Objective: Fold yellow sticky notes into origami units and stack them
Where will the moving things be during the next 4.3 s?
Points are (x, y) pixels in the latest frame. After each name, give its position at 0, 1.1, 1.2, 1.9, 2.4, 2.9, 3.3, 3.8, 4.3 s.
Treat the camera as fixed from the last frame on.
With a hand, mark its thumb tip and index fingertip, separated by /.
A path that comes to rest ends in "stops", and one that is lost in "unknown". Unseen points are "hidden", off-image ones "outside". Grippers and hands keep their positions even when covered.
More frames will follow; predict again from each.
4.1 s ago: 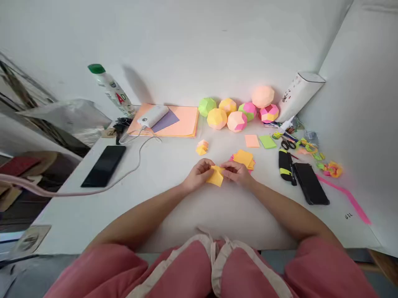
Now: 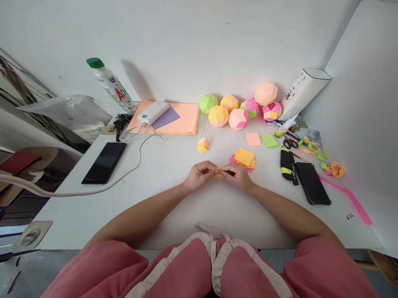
right hand: (221, 172)/(220, 174) (224, 173)/(225, 174) (221, 175)/(223, 174) (223, 173)/(224, 178) (225, 172)/(227, 177) (225, 172)/(228, 176) (224, 171)/(222, 166) (225, 170)/(222, 162) (224, 171)/(222, 168)

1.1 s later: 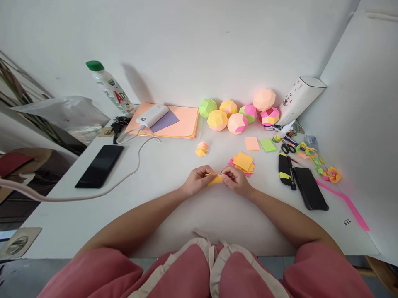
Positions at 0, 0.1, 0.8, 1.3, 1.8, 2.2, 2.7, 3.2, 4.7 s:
left hand: (217, 175)/(214, 179) (217, 175)/(215, 179) (217, 174)/(215, 179) (214, 172)/(211, 177) (216, 175)/(215, 174) (214, 170)/(212, 173) (214, 171)/(212, 177) (218, 178)/(220, 171) (218, 179)/(220, 173)
right hand: (222, 177)/(224, 178) (220, 180)/(221, 179) (221, 177)/(222, 182) (223, 177)/(225, 182) (224, 177)/(226, 181) (222, 176)/(221, 170) (224, 175)/(221, 166) (222, 176)/(220, 173) (221, 177)/(219, 175)

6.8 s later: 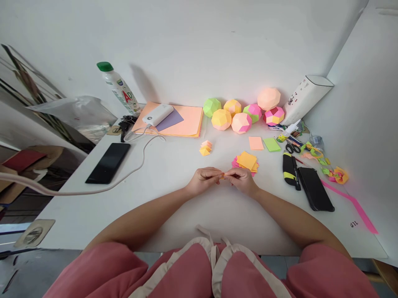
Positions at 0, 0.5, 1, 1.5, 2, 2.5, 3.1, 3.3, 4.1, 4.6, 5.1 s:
left hand: (221, 177)/(225, 176) (221, 176)/(222, 179) (222, 176)/(219, 183) (219, 170)/(221, 178) (216, 166)/(217, 176) (219, 170)/(219, 176) (219, 170)/(219, 176) (218, 169)/(219, 179) (220, 171)/(220, 178) stops

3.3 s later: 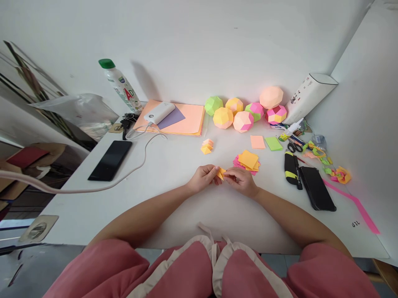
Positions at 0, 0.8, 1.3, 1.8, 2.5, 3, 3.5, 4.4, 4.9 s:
left hand: (219, 167)/(221, 178) (221, 170)/(222, 176) (221, 170)/(220, 176) (223, 171)/(222, 176) (221, 177)/(227, 176) (219, 180)/(225, 168) (223, 175)/(221, 179) (223, 173)/(216, 177) (222, 170)/(217, 174)

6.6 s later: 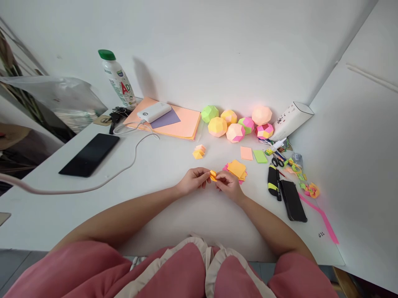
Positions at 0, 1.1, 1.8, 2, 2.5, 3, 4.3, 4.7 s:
left hand: (211, 173)/(212, 177) (212, 181)/(216, 174) (210, 183)/(215, 172) (208, 180)/(214, 171) (212, 180)/(214, 174) (212, 176)/(209, 180) (211, 177)/(208, 183) (213, 179)/(208, 185)
right hand: (217, 181)/(217, 180) (216, 179)/(217, 176) (215, 182)/(218, 184) (218, 179)/(219, 181) (216, 178)/(216, 181) (212, 183)/(220, 188) (215, 182)/(211, 182) (215, 181)/(213, 180)

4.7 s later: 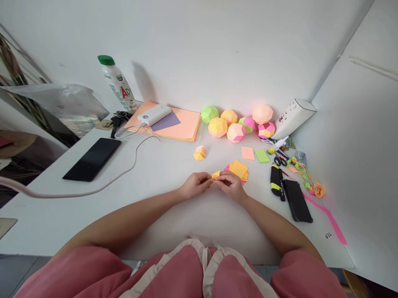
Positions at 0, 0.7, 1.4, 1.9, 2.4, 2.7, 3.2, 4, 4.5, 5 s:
yellow sticky note: (216, 175) (216, 177) (217, 178) (214, 178) (214, 179) (213, 178) (214, 177) (218, 171) (203, 168) (197, 159)
left hand: (214, 180)/(209, 187) (213, 182)/(209, 186) (212, 184)/(208, 186) (210, 181)/(206, 184) (212, 175)/(205, 185) (211, 175)/(209, 174) (211, 175)/(214, 176) (216, 195)/(219, 180) (218, 202)/(220, 179) (218, 202)/(220, 179)
right hand: (216, 182)/(215, 182) (216, 182)/(218, 183) (218, 184)/(221, 186) (222, 180)/(222, 177) (219, 180)/(215, 180) (219, 179)/(215, 179) (218, 180)/(215, 179) (222, 174)/(222, 176) (209, 169)/(208, 171) (202, 160)/(201, 163)

